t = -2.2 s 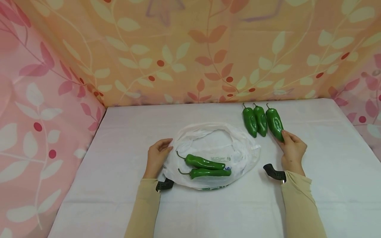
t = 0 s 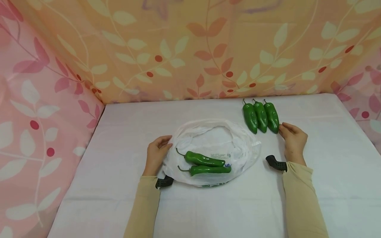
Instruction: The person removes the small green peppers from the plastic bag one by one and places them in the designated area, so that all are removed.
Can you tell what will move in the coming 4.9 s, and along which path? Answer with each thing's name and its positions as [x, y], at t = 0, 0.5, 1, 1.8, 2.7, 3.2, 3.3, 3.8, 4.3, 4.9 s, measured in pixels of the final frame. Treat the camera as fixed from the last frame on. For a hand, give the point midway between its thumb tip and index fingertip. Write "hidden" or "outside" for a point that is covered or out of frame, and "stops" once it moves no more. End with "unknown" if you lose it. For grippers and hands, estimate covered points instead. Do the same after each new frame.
right hand: [281, 124] [284, 126] [275, 127] [247, 136] [219, 156] [214, 160] [214, 160] [213, 160] stops

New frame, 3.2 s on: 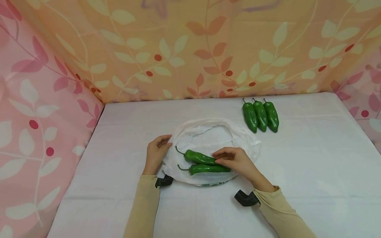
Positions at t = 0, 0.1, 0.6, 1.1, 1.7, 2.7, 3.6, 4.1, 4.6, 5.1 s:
green pepper: [203, 158] [203, 158] [203, 155] [203, 153] [204, 152] [209, 144] [217, 137] [223, 131] [227, 127] [232, 124]
right hand: [214, 159] [214, 159] [213, 159] [213, 157] [213, 156] [220, 149] [228, 143] [234, 138] [238, 135] [243, 132]

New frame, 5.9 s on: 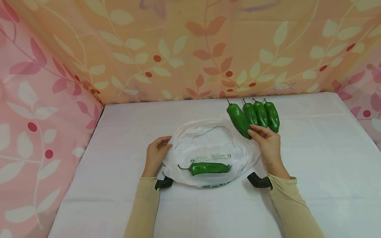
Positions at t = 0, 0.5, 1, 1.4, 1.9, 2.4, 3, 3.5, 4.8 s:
green pepper: [239, 120] [244, 118] [251, 116] [258, 115] [263, 112] [271, 112] [288, 115] [286, 117] [282, 115]
right hand: [249, 128] [254, 127] [259, 124] [266, 122] [271, 120] [278, 120] [294, 122] [293, 123] [288, 121]

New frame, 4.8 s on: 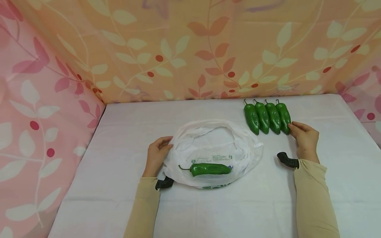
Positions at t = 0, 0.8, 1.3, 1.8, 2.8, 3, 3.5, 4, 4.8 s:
right hand: [290, 122] [298, 127] [291, 126] [264, 130] [229, 151] [224, 156] [218, 166] [218, 169] [219, 169]

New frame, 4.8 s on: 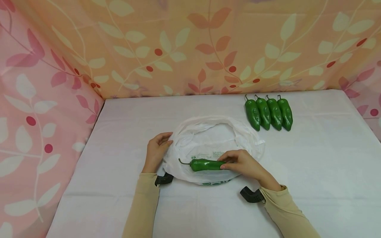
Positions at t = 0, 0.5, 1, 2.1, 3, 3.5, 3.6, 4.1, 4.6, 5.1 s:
green pepper: [210, 165] [211, 158] [213, 154] [218, 145] [227, 138] [232, 133] [234, 132] [240, 128] [244, 126] [251, 124]
right hand: [219, 166] [220, 160] [222, 156] [229, 148] [237, 142] [243, 138] [244, 137] [251, 134] [256, 133] [262, 131]

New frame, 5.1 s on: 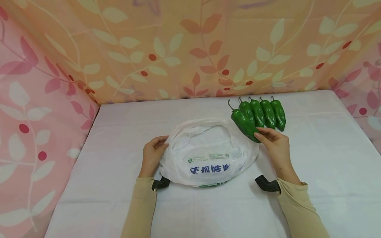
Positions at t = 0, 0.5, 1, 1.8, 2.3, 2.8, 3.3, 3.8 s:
green pepper: [245, 125] [254, 121] [268, 118] [282, 118] [291, 116] [297, 113] [296, 113] [291, 114]
right hand: [256, 132] [265, 129] [276, 127] [289, 126] [298, 123] [304, 119] [302, 119] [300, 118]

